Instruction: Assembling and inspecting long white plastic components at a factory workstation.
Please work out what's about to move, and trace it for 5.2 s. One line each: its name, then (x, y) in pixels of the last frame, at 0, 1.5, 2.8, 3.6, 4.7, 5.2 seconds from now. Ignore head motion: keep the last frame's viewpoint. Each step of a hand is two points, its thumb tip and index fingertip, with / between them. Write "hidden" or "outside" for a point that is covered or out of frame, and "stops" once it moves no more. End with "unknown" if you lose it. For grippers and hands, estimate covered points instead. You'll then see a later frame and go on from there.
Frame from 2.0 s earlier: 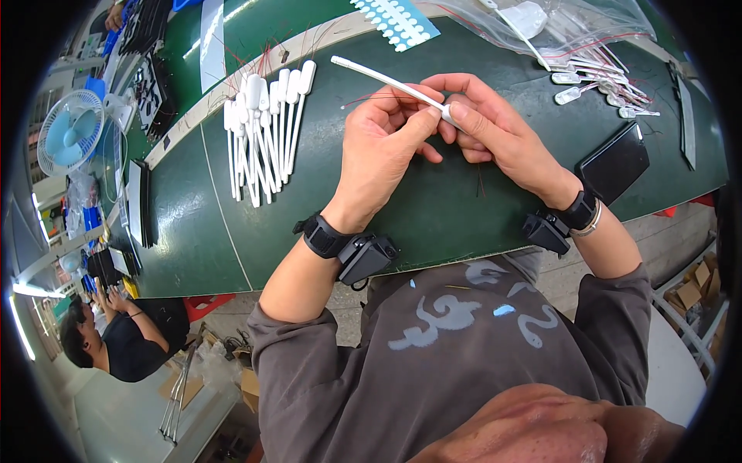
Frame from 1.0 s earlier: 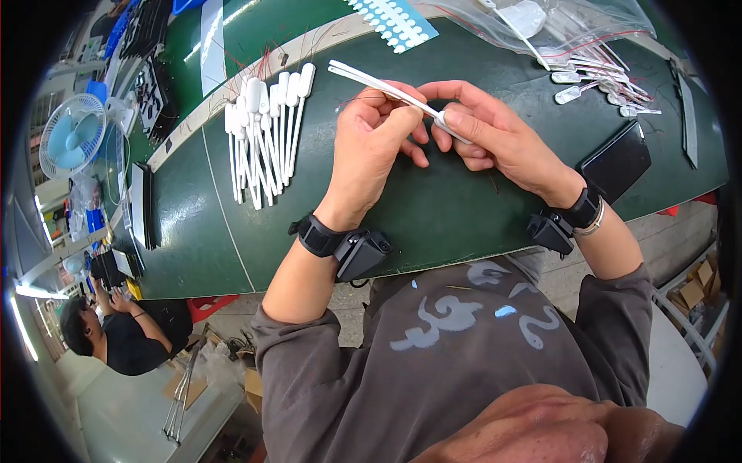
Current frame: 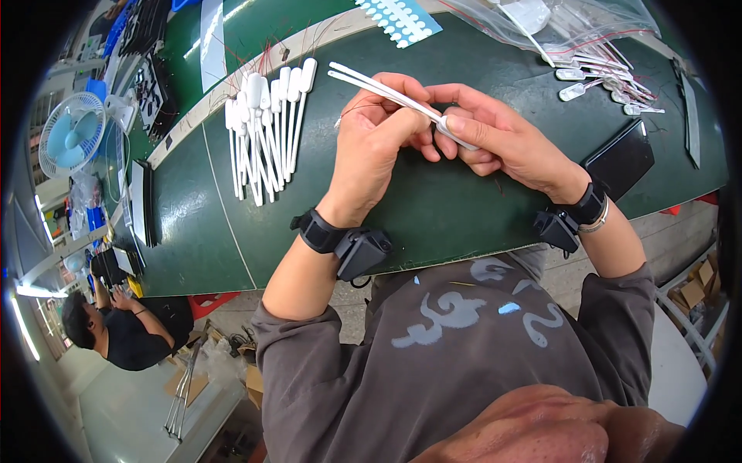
long white plastic component with red wire: (406, 102) (406, 92) (412, 88) (412, 88) (428, 73) (428, 73)
left hand: (419, 113)/(421, 93) (426, 107)/(420, 89) (448, 112)/(440, 100) (441, 107)/(436, 96) (350, 62)/(380, 61) (354, 64)/(369, 67)
right hand: (452, 116)/(419, 100) (450, 117)/(430, 101) (459, 115)/(454, 108) (463, 116)/(448, 109) (467, 96)/(457, 94) (469, 92)/(461, 101)

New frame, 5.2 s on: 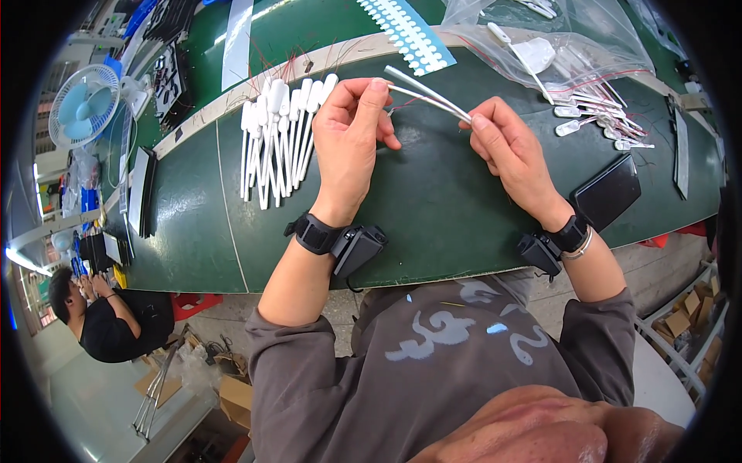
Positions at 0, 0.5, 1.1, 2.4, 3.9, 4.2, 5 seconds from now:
long white plastic component with red wire: (442, 102) (445, 110) (441, 116) (434, 113) (423, 120) (425, 120) (429, 110)
left hand: (377, 85)/(389, 90) (397, 110)/(413, 103) (414, 116)/(414, 107) (390, 82)/(388, 75) (458, 140)/(459, 134) (460, 142)/(460, 134) (456, 132)/(454, 118)
right hand: (476, 122)/(468, 130) (476, 121)/(469, 131) (481, 124)/(472, 131) (479, 125)/(458, 141) (473, 143)/(459, 129) stops

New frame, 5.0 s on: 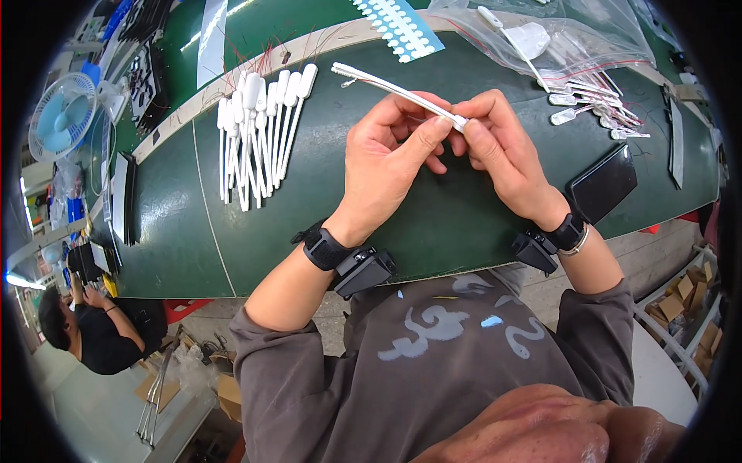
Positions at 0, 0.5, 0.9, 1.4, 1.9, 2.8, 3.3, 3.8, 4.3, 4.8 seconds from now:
long white plastic component with red wire: (415, 98) (417, 106) (410, 110) (409, 117) (409, 119) (407, 115) (410, 112) (410, 94) (433, 95) (431, 101)
left hand: (446, 122)/(443, 107) (444, 126)/(441, 111) (443, 124)/(443, 113) (449, 128)/(448, 122) (453, 130)/(443, 121) (449, 128)/(446, 121) (452, 127)/(445, 119) (422, 112)/(420, 95) (397, 97)/(398, 85) (385, 103)/(382, 92)
right hand: (464, 134)/(455, 118) (459, 141)/(459, 118) (465, 127)/(454, 113) (468, 132)/(461, 118) (470, 135)/(458, 119) (464, 131)/(456, 117) (469, 130)/(457, 116) (460, 123)/(446, 113) stops

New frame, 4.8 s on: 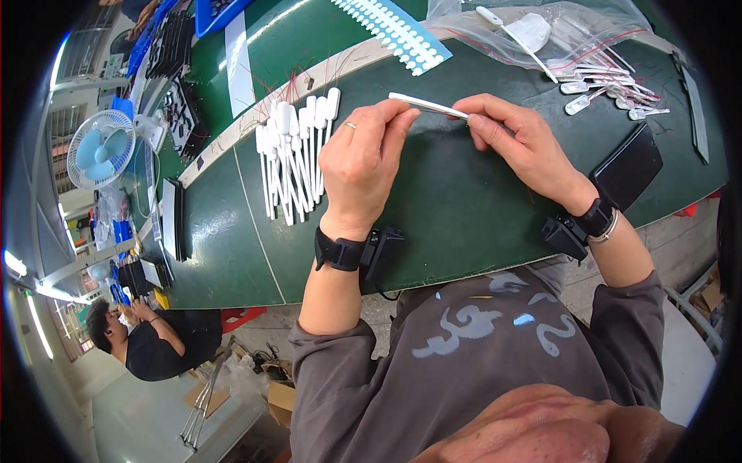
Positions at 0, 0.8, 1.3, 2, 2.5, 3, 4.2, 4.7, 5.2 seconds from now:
long white plastic component with red wire: (445, 110) (453, 112) (462, 99) (449, 120) (426, 118) (438, 100) (419, 120) (402, 110) (456, 98)
left hand: (404, 118)/(399, 108) (411, 116)/(407, 108) (412, 119)/(410, 112) (409, 105)/(415, 102) (387, 109)/(399, 122) (395, 110)/(412, 125) (434, 113)/(439, 113) (446, 118)/(447, 117) (461, 120)/(458, 121)
right hand: (474, 124)/(460, 116) (473, 122)/(468, 120) (479, 115)/(473, 112) (470, 129)/(465, 129) (448, 129)/(452, 131) (455, 105)/(457, 113) (471, 121)/(461, 123) (468, 127)/(457, 135) (478, 113)/(466, 128)

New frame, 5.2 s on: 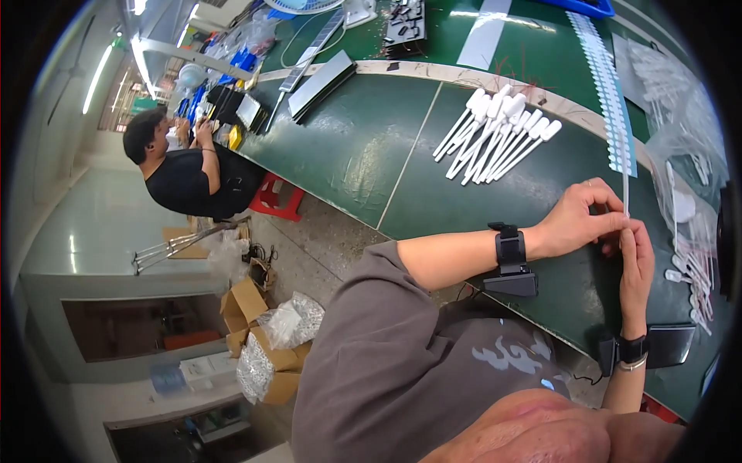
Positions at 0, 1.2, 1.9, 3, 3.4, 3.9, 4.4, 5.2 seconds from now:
long white plastic component with red wire: (626, 206) (637, 197) (596, 169) (613, 227) (608, 231) (605, 226) (614, 237) (613, 237)
left hand: (623, 222)/(617, 220) (629, 221)/(631, 231) (613, 178)/(613, 175) (615, 228)/(618, 216) (610, 231)/(609, 227) (604, 235)/(595, 229) (614, 241)/(600, 236) (602, 245)/(596, 247)
right hand: (628, 227)/(613, 229) (633, 234)/(618, 246) (642, 241)/(632, 222) (645, 221)/(639, 216) (640, 223)/(631, 205) (643, 212)/(632, 195) (627, 231)/(627, 212) (620, 234)/(627, 205)

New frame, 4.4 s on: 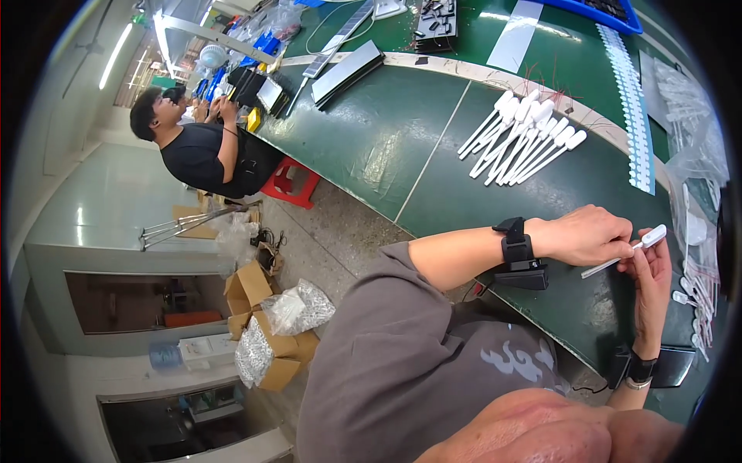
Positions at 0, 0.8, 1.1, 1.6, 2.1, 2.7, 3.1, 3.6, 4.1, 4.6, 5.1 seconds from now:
long white plastic component with red wire: (626, 251) (626, 251) (626, 250) (635, 251) (630, 236) (610, 253) (606, 266) (614, 260) (605, 267) (613, 262) (613, 261)
left hand: (626, 255)/(613, 249) (615, 258)/(608, 259) (613, 259)/(609, 254) (621, 254)/(613, 242) (621, 239)/(614, 231) (623, 253)/(615, 230) (620, 267)/(621, 241) (627, 260)/(632, 239) (623, 257)/(614, 246) (633, 260)/(618, 255) (622, 251)/(620, 242)
right hand: (640, 247)/(641, 228) (633, 248)/(641, 220) (627, 252)/(637, 221) (633, 249)/(638, 220) (650, 239)/(651, 218) (634, 250)/(639, 227) (631, 255)/(626, 229) (638, 253)/(638, 227) (635, 251)/(627, 248) (641, 252)/(632, 253) (636, 247)/(627, 245)

